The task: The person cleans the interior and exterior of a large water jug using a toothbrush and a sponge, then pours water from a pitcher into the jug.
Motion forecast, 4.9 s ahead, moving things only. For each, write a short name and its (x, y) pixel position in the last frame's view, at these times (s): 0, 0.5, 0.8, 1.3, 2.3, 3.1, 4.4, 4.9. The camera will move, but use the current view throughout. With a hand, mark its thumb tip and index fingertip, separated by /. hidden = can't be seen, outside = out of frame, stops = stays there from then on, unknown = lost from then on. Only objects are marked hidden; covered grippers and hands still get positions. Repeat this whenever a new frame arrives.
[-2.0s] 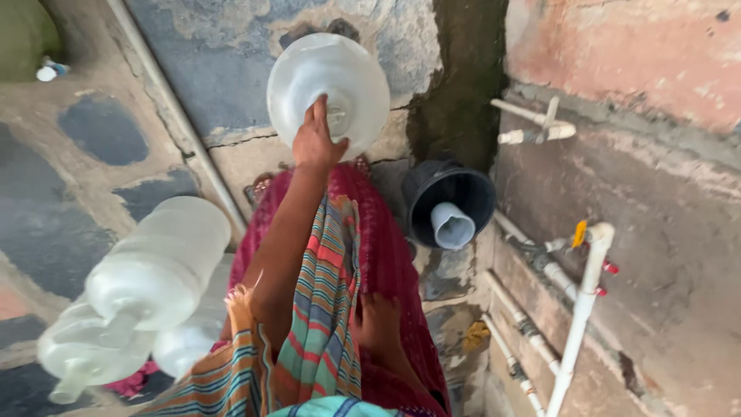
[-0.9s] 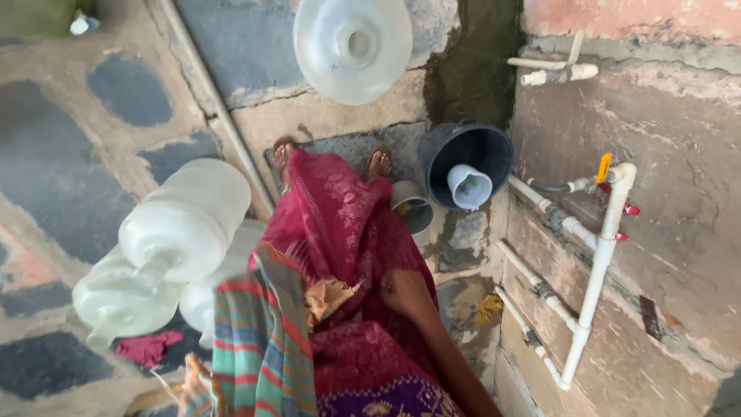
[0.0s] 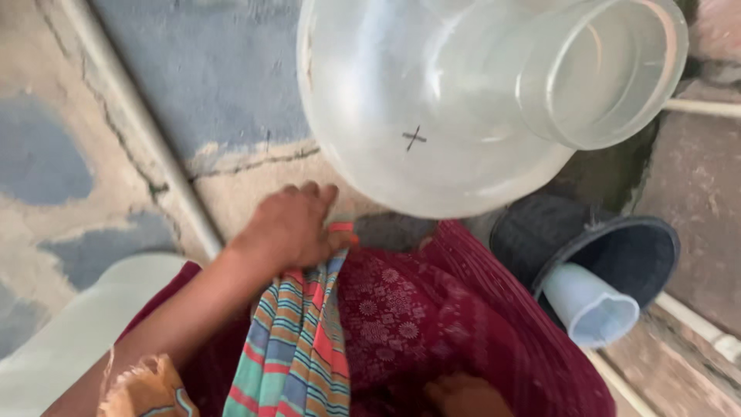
small steel pot: hidden hidden hidden (502, 241) (461, 107) (452, 107) stops
black plastic bucket: (591, 257) (591, 257) (591, 257) (591, 257) (591, 257) (591, 257) (583, 167) (586, 182)
left hand: (352, 244)/(323, 202) (255, 287)/(253, 265) (249, 393)/(262, 383) (357, 243)/(352, 185) (369, 212)/(368, 220) (445, 281)/(458, 264) (468, 289)/(464, 301) (496, 259)/(500, 216)
right hand: (426, 415)/(420, 387) (527, 313)/(529, 290) (500, 249)/(499, 245) (423, 245)/(422, 243) (448, 218)/(450, 217) (539, 305)/(541, 306) (500, 183)/(519, 157) unknown

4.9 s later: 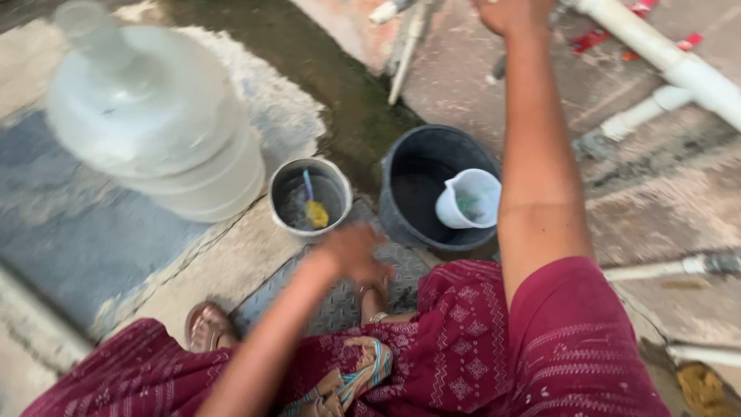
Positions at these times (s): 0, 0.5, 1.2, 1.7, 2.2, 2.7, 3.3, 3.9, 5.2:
large clear water jug with X mark: (156, 122) (156, 122) (189, 137) (198, 141) (200, 138) (203, 131) (209, 121) (207, 156) (217, 167)
purple and teal toothbrush: (309, 185) (309, 185) (309, 185) (309, 185) (301, 175) (296, 184) (287, 191) (147, 98) (155, 101)
left hand: (390, 277)/(380, 244) (163, 146)/(116, 82) (129, 95)/(75, 32) (134, 84)/(97, 56) (161, 91)/(126, 66) (164, 88)/(125, 71) (179, 101)/(103, 49) (211, 149)/(179, 95) (207, 103)/(218, 100)

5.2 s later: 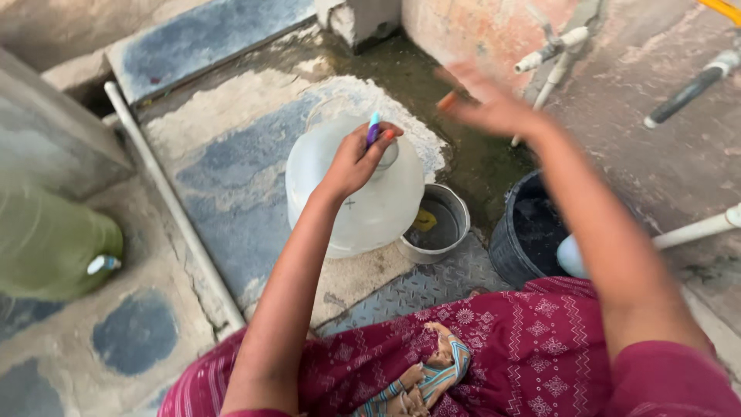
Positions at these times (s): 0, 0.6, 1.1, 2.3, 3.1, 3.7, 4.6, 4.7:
large clear water jug with X mark: (357, 188) (352, 195) (346, 197) (343, 193) (340, 194) (347, 199) (369, 208) (369, 205)
purple and teal toothbrush: (373, 131) (383, 145) (377, 155) (414, 121) (366, 163) (373, 171) (400, 168) (386, 182)
left hand: (389, 137)/(395, 136) (403, 178)/(396, 134) (394, 190)/(395, 150) (388, 188)/(388, 154) (388, 190)/(386, 138) (393, 196)/(393, 150) (395, 207)/(392, 169) (396, 200)/(381, 143)
right hand: (445, 110)/(441, 72) (390, 131)/(393, 131) (382, 133)/(381, 135) (449, 69)/(443, 80) (365, 140)/(368, 146) (370, 150)/(372, 155) (405, 137)/(402, 139) (386, 156)/(382, 152)

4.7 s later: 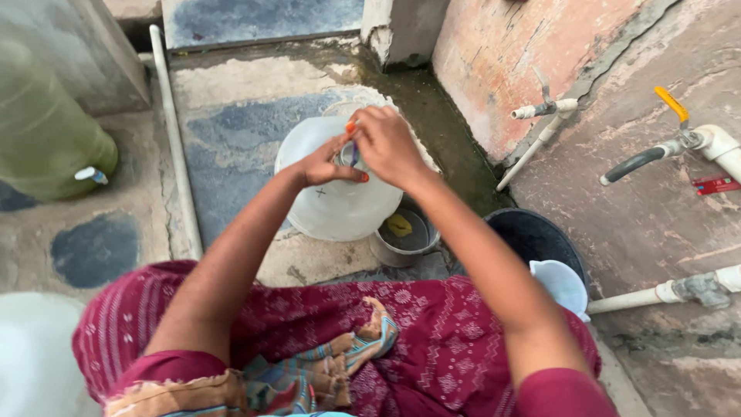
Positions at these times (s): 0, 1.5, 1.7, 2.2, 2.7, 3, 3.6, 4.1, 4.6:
large clear water jug with X mark: (338, 181) (303, 149) (287, 151) (304, 162) (300, 156) (303, 163) (311, 166) stops
purple and teal toothbrush: (353, 148) (334, 116) (329, 127) (323, 133) (326, 103) (314, 137) (317, 127) (323, 132) (331, 123)
left hand: (363, 180)/(360, 131) (331, 159)/(330, 117) (322, 164)/(329, 125) (319, 180)/(334, 125) (302, 167)/(331, 131) (310, 171)/(335, 125) (320, 173)/(340, 132) (326, 173)/(345, 128) (349, 155)/(337, 115)
right hand: (358, 128)/(356, 125) (341, 97)/(342, 107) (336, 107)/(333, 114) (322, 118)/(329, 123) (336, 81)/(338, 93) (313, 119)/(313, 119) (318, 110)/(320, 111) (319, 114)/(321, 114) (331, 109)/(328, 108)

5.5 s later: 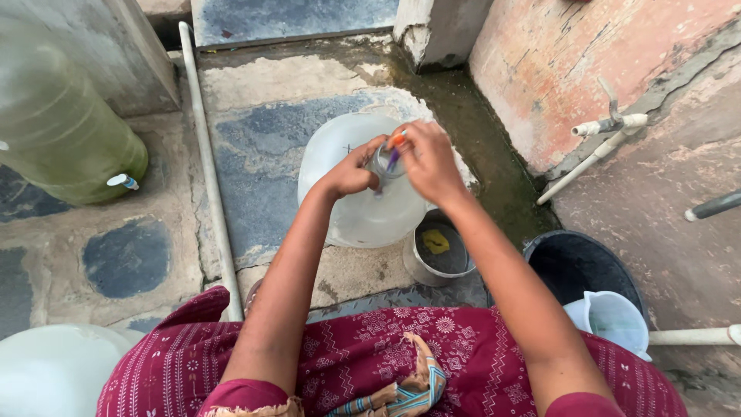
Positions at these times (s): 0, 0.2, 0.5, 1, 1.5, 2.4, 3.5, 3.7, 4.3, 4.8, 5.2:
purple and teal toothbrush: (394, 155) (424, 139) (394, 162) (394, 163) (400, 153) (388, 158) (388, 154) (389, 154) (388, 167) (401, 159) (425, 155)
left hand: (375, 188)/(397, 144) (369, 186)/(397, 142) (373, 191)/(400, 154) (372, 189)/(400, 155) (407, 188)/(395, 135) (382, 203)/(398, 152) (378, 199)/(392, 155) (384, 201)/(396, 155) (369, 192)/(395, 156) (372, 191)/(396, 152) (373, 201)/(402, 165)
right hand: (394, 133)/(391, 140) (446, 115)/(439, 128) (390, 143)/(390, 151) (394, 146)/(394, 151) (405, 140)/(404, 146) (386, 134)/(388, 149) (396, 133)/(390, 148) (395, 134)/(392, 148) (397, 154)/(393, 155) (419, 147)/(413, 144) (437, 137)/(433, 144)

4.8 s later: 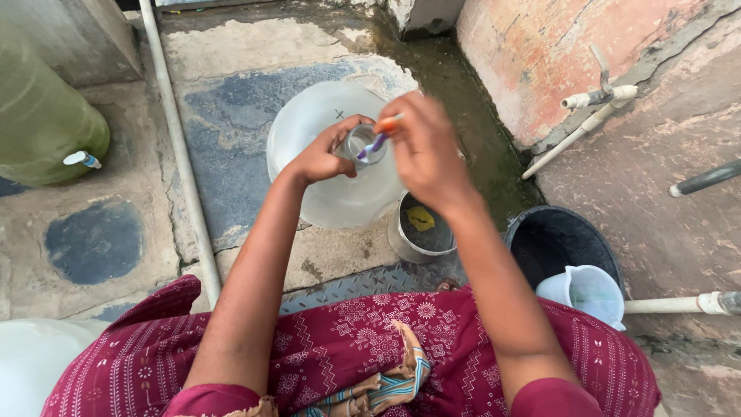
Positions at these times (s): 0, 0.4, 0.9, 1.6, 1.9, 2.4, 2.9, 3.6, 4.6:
purple and teal toothbrush: (377, 141) (403, 137) (385, 144) (399, 141) (367, 155) (365, 144) (361, 133) (364, 156) (402, 143)
left hand: (350, 174)/(374, 130) (351, 184)/(382, 145) (354, 180)/(381, 139) (348, 182)/(380, 143) (353, 179)/(375, 146) (373, 168)/(366, 117) (352, 175)/(361, 121) (363, 192)/(376, 139) (348, 180)/(377, 139)
right hand: (397, 127)/(390, 124) (416, 116)/(411, 124) (397, 127)/(397, 132) (415, 123)/(412, 128) (375, 144)/(370, 140) (364, 133)/(365, 132) (368, 125)/(368, 121) (370, 142)/(369, 140) (425, 120)/(414, 133)

